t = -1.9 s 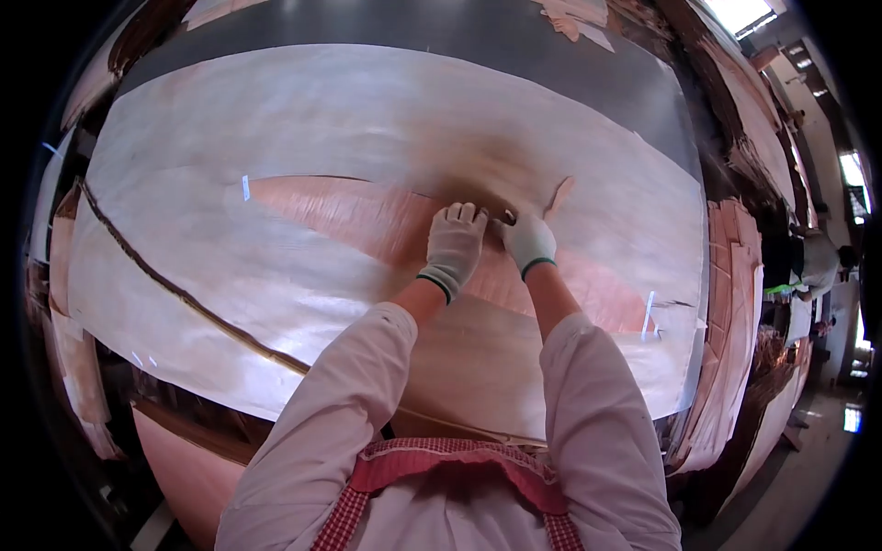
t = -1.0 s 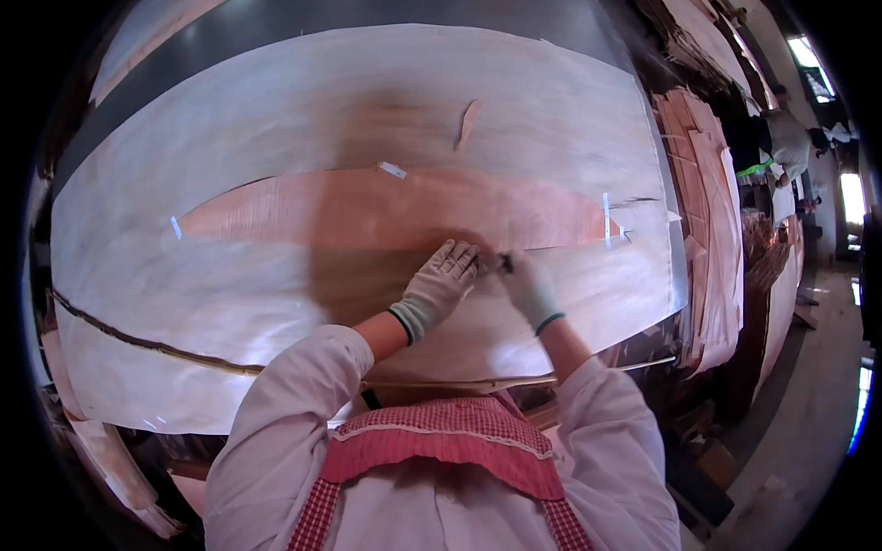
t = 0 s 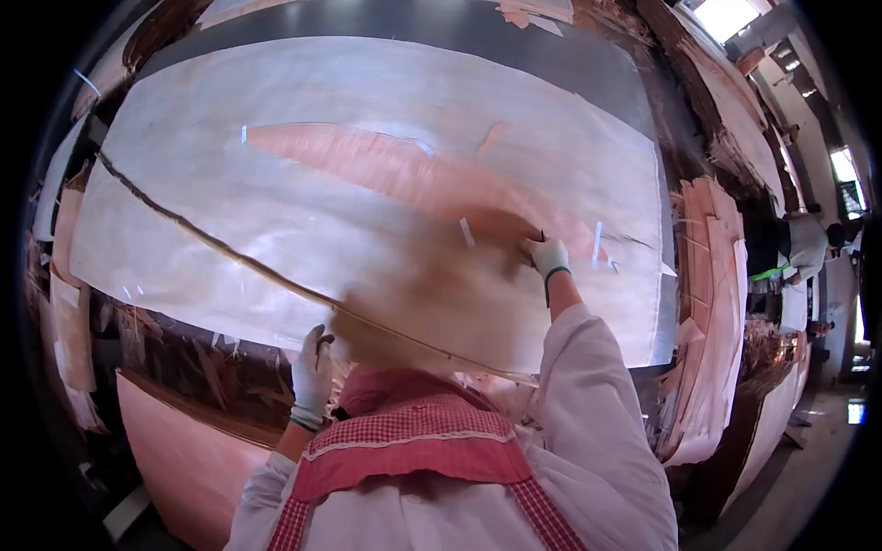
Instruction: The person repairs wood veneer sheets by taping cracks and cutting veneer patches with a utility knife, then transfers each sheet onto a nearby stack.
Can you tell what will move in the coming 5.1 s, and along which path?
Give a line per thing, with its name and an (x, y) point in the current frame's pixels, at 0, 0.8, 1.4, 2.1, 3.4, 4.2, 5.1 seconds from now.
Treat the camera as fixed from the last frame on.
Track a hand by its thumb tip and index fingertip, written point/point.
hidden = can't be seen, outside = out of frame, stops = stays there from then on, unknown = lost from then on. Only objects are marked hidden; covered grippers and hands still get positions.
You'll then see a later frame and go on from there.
large pale wood veneer sheet: (386, 207) (386, 207) (386, 207) (386, 207) (386, 207) (386, 207) (86, 118)
dark utility knife: (539, 238) (183, 319) (102, 293) (71, 275) (76, 224) (76, 219) (86, 140)
long bamboo stick: (296, 289) (296, 289) (296, 289) (296, 289) (296, 289) (92, 151) (87, 126)
left hand: (324, 343)/(321, 325) (160, 434)/(160, 428) (110, 395)/(112, 392) (123, 409)/(127, 410) (72, 177)/(75, 173) (87, 161)/(89, 157) (95, 121)/(97, 119)
right hand: (524, 240)/(529, 243) (165, 298)/(173, 295) (95, 290)/(99, 290) (68, 274)/(71, 274) (75, 228)/(77, 227) (75, 217)/(76, 220) (89, 126)/(91, 130)

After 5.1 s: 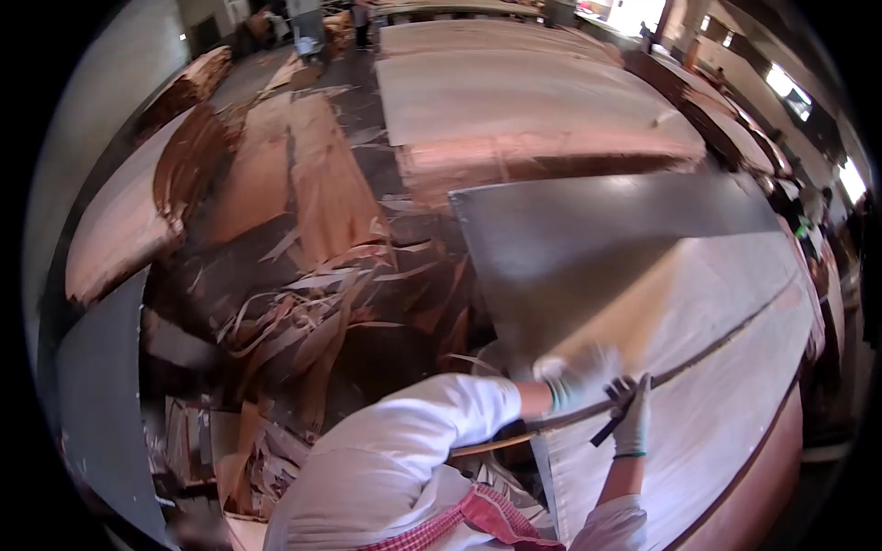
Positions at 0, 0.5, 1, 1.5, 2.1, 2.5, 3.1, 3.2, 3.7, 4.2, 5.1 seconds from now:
large pale wood veneer sheet: (689, 358) (709, 398) (715, 425) (712, 541) hidden hidden hidden hidden hidden hidden outside
dark utility knife: (615, 417) (608, 509) (616, 484) outside hidden hidden hidden hidden hidden hidden hidden
long bamboo stick: (661, 379) (517, 447) (553, 411) outside hidden hidden hidden hidden hidden hidden hidden
left hand: (603, 367)/(601, 361) (496, 468)/(490, 473) (559, 426)/(550, 430) outside outside outside outside outside outside outside outside
right hand: (639, 381)/(625, 388) (622, 486)/(621, 487) (613, 475)/(604, 482) outside unknown

